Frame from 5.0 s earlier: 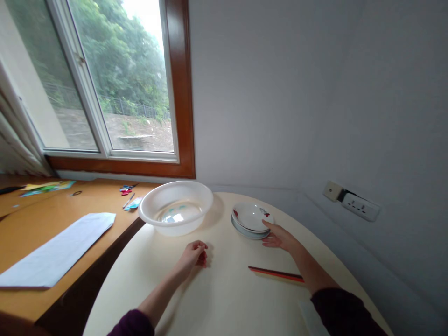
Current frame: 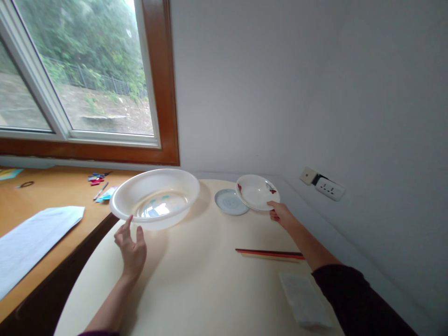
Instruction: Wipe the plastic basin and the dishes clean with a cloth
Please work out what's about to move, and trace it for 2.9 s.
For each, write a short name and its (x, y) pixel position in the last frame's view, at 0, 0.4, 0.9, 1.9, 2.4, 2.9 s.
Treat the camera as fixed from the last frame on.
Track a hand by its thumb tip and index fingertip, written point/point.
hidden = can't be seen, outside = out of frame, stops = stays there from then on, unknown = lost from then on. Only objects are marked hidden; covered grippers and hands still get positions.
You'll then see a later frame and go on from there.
white dishes with red flower pattern: (258, 192) (275, 213) (268, 219) stops
bunch of red and brown chopsticks: (270, 255) (270, 255) (270, 255) (270, 255) (263, 256) (237, 251)
left hand: (140, 227)/(131, 215) (141, 227)/(131, 215) (140, 235)/(130, 222) (151, 243)/(151, 244) stops
right hand: (265, 201)/(270, 206) (285, 224)/(294, 228) (278, 225)/(278, 234) (274, 254)/(272, 255) (267, 258)/(261, 255) (239, 253)/(237, 250)

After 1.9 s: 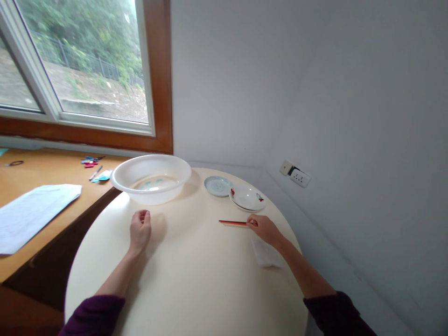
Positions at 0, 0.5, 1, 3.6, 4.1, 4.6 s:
bunch of red and brown chopsticks: (242, 224) (241, 227) (221, 223) hidden (218, 186) (218, 186)
small white cloth: (265, 253) (265, 253) (265, 253) (265, 253) (265, 253) (285, 182)
right hand: (249, 224)/(248, 225) (245, 229)/(240, 226) (223, 225)/(221, 223) unknown

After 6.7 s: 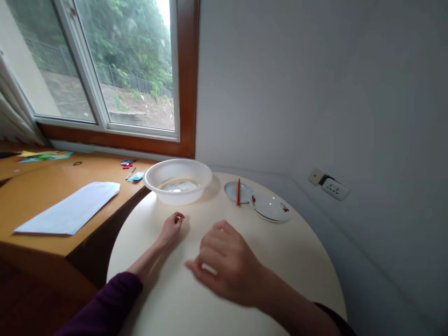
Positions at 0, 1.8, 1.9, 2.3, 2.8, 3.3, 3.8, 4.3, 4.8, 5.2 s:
translucent white plastic basin: (178, 181) (179, 182) (179, 183) (176, 204) (185, 250) (198, 294) (214, 316) (213, 316) (210, 308) (216, 309)
small white cloth: (186, 187) (186, 187) (186, 187) (186, 187) (186, 187) (186, 187) (227, 254) (180, 256) (251, 240) (196, 218)
left hand: (183, 219)/(185, 220) (174, 188)/(169, 192) (170, 190)/(166, 191) (155, 215)/(156, 211) (142, 263)/(151, 250) (137, 287)/(136, 280) (148, 300)/(163, 253) (144, 301)/(160, 241) (141, 298)/(162, 238) (149, 292)/(168, 233)
right hand: (194, 262)/(201, 267) (238, 255)/(236, 236) (238, 255)/(236, 236) (243, 253)/(241, 233) (255, 268)/(264, 246) (223, 329)/(225, 286) (217, 300)/(229, 260) (167, 308)/(167, 280) (233, 276)/(241, 249) (176, 266)/(181, 233)

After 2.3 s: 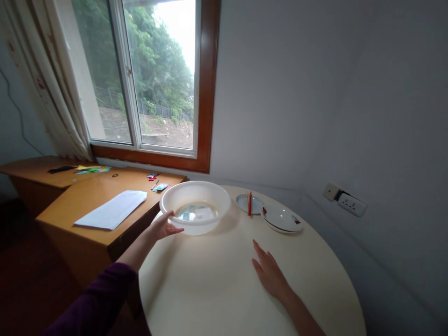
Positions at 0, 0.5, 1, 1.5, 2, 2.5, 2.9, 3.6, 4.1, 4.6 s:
translucent white plastic basin: (195, 207) (205, 239) (217, 265) (228, 283) (229, 281) (227, 275) (231, 274) (228, 271) stops
small white cloth: (204, 213) (204, 213) (204, 213) (238, 264) (194, 260) (262, 251) (209, 227) (219, 233) (246, 222) (218, 257)
left hand: (178, 215)/(178, 214) (171, 248)/(176, 241) (169, 262)/(168, 258) (177, 272)/(187, 241) (175, 270)/(185, 231) (173, 268)/(187, 228) (179, 263)/(192, 224) (179, 266)/(189, 226) (177, 271)/(187, 230) (174, 268)/(185, 239)
right hand: (255, 259)/(252, 241) (264, 264)/(271, 244) (235, 311)/(236, 279) (229, 294)/(240, 262) (187, 290)/(187, 270) (244, 277)/(252, 253) (195, 259)/(200, 231) (206, 262)/(210, 237) (230, 241)/(238, 223) (220, 286)/(209, 265)

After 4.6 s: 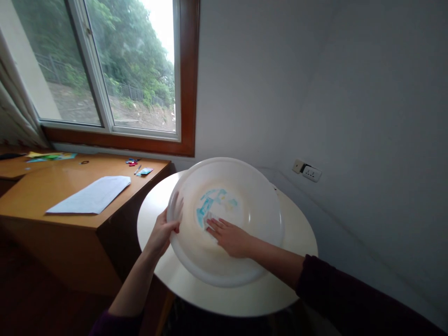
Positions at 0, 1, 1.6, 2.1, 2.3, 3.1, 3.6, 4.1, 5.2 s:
translucent white plastic basin: (225, 220) hidden (224, 214) (226, 212) (225, 213) (228, 212) (223, 204) (222, 202) (218, 199)
small white cloth: (211, 224) (193, 216) (241, 219) (198, 231) (213, 233) (232, 236) (211, 233) (207, 230) (229, 224)
right hand: (216, 242)/(205, 229) (197, 239)/(187, 220) (238, 236)/(235, 219) (193, 249)/(197, 228) (212, 252)/(211, 235) (225, 250)/(220, 238) (212, 243)/(207, 231) (206, 235)/(204, 225) (226, 233)/(220, 224)

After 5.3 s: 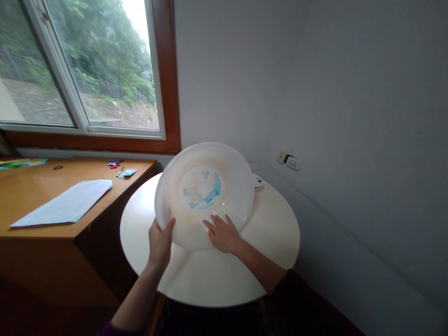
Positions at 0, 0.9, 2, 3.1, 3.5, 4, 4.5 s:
translucent white plastic basin: (204, 195) (210, 194) (204, 200) (186, 210) (187, 207) stops
small white cloth: (212, 221) (194, 223) (237, 184) (211, 234) (202, 234) (199, 234) (209, 223)
left hand: (177, 217)/(173, 209) (184, 224)/(179, 209) (162, 207)/(164, 184) (153, 198)/(153, 185) (185, 240)/(182, 227) (175, 232)/(173, 235) (172, 232)/(173, 235)
right hand: (209, 229)/(204, 220) (200, 230)/(193, 219) (242, 194)/(233, 190) (214, 229)/(211, 234) (201, 231)/(200, 230) (201, 229)/(194, 230) (206, 221)/(210, 224)

